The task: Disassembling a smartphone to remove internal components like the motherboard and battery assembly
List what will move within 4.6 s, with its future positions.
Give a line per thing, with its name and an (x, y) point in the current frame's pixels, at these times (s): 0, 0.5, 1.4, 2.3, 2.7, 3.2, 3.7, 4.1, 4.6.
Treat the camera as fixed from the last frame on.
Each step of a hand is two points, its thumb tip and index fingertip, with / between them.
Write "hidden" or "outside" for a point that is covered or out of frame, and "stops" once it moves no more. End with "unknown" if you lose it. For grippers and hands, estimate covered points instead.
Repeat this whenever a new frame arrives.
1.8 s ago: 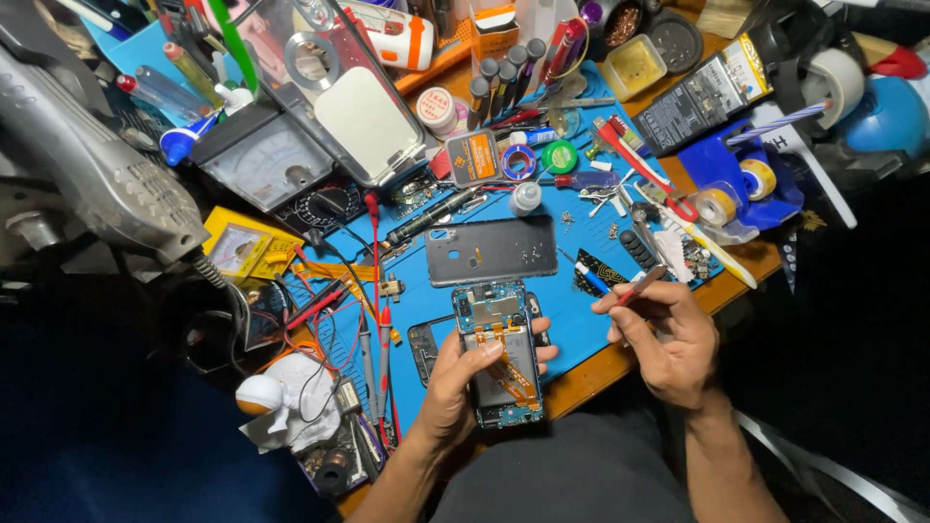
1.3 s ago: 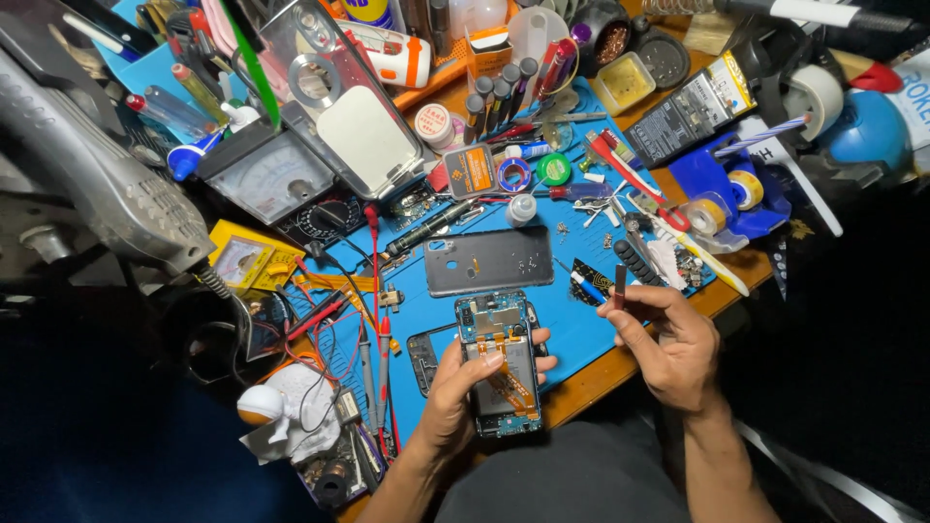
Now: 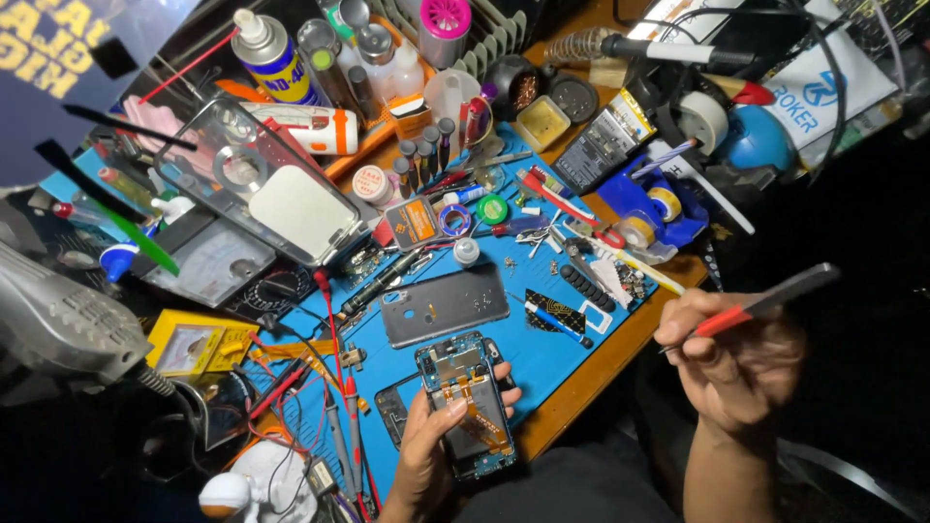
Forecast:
opened smartphone with exposed circuit board: (466, 405) (476, 410) (479, 410) (476, 415) (478, 418) (475, 423) (475, 424) (475, 415) (482, 401)
metal tweezers with red grip: (747, 309) (580, 322) (568, 336) (562, 336) (571, 360) (557, 341) (556, 339) (555, 329) (569, 318)
left hand: (464, 397)/(489, 363) (479, 409)/(501, 375) (486, 411)/(501, 368) (484, 401)/(501, 377) (488, 403)/(501, 375) (487, 406)/(506, 382) (489, 407)/(503, 378) (489, 391)/(501, 371) (503, 383)/(504, 358)
right hand: (698, 346)/(700, 303) (558, 341)/(558, 326) (546, 351)/(552, 334) (538, 351)/(545, 337) (537, 368)/(544, 353) (532, 355)/(537, 340) (531, 354)/(533, 342) (535, 342)/(537, 330) (548, 331)/(548, 321)

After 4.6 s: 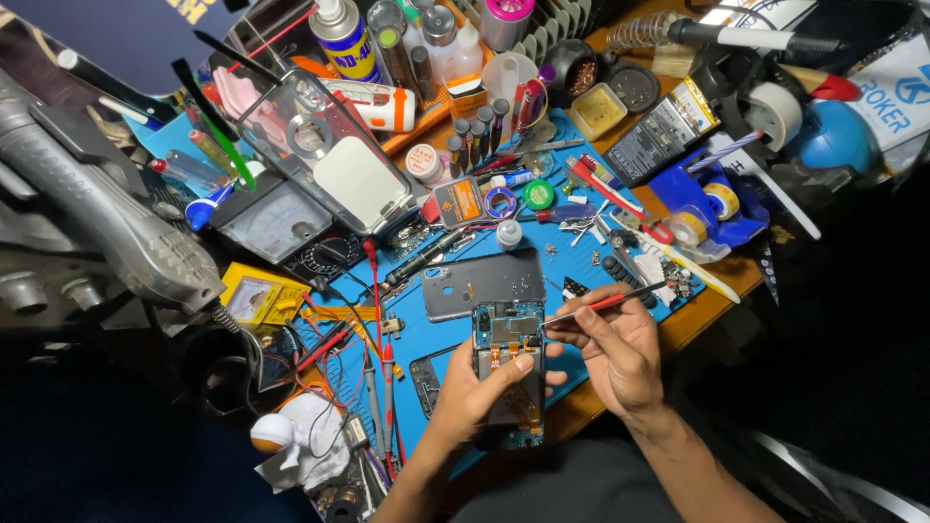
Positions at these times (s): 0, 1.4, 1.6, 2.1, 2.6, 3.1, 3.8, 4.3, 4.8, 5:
metal tweezers with red grip: (603, 304) (591, 309) (593, 310) (599, 323) (601, 335) (599, 316) (593, 307) (595, 310) (588, 339) (577, 337)
left hand: (530, 358)/(534, 336) (535, 372)/(534, 347) (529, 369)/(533, 342) (507, 347)/(525, 340) (502, 342)/(525, 336) (506, 345)/(528, 343) (506, 345)/(534, 341) (505, 343)/(526, 345) stops
right hand: (580, 314)/(581, 305) (571, 320)/(572, 312) (570, 320)/(571, 309) (565, 332)/(569, 320) (564, 341)/(570, 327) (568, 329)/(569, 319) (569, 324)/(573, 313) (575, 325)/(577, 315) (546, 334)/(543, 315) (534, 337)/(532, 322)

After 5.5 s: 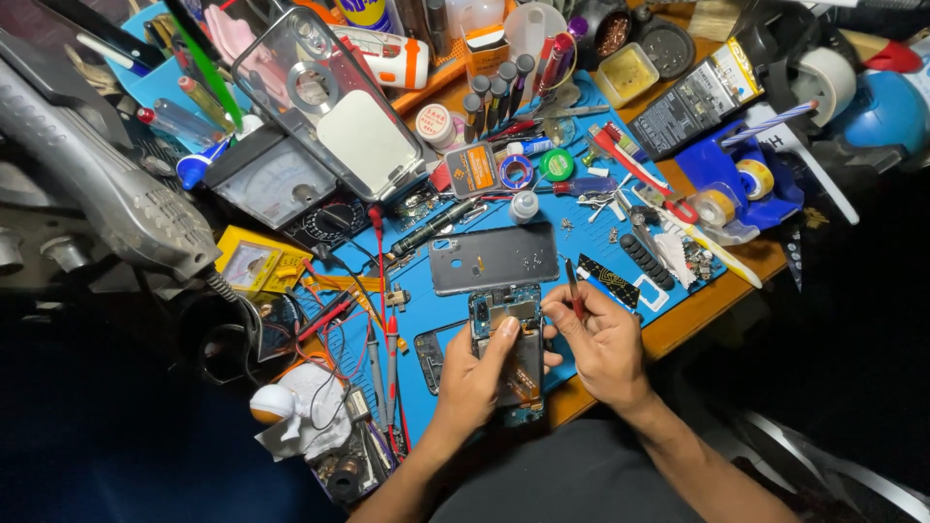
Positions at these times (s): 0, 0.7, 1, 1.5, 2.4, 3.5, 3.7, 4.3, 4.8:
opened smartphone with exposed circuit board: (507, 354) (506, 351) (505, 352) (505, 354) (511, 361) (512, 361) (512, 361) (421, 320) (469, 352)
metal tweezers with red grip: (575, 295) (572, 298) (583, 295) (590, 289) (642, 279) (628, 283) (626, 285) (614, 282) (582, 323)
left hand: (517, 321)/(532, 328) (491, 323)/(518, 333) (470, 315)/(543, 326) (444, 308)/(543, 325) (447, 308)/(545, 321) (464, 310)/(559, 345) (465, 308)/(553, 326) (345, 293)/(434, 274) (511, 376)/(449, 307)
right hand: (553, 308)/(545, 310) (528, 321)/(540, 300) (549, 308)/(549, 309) (564, 299)/(554, 287) (610, 287)/(618, 272) (605, 289)/(613, 277) (599, 292)/(608, 279) (590, 307)/(590, 285) (597, 354)/(591, 327)

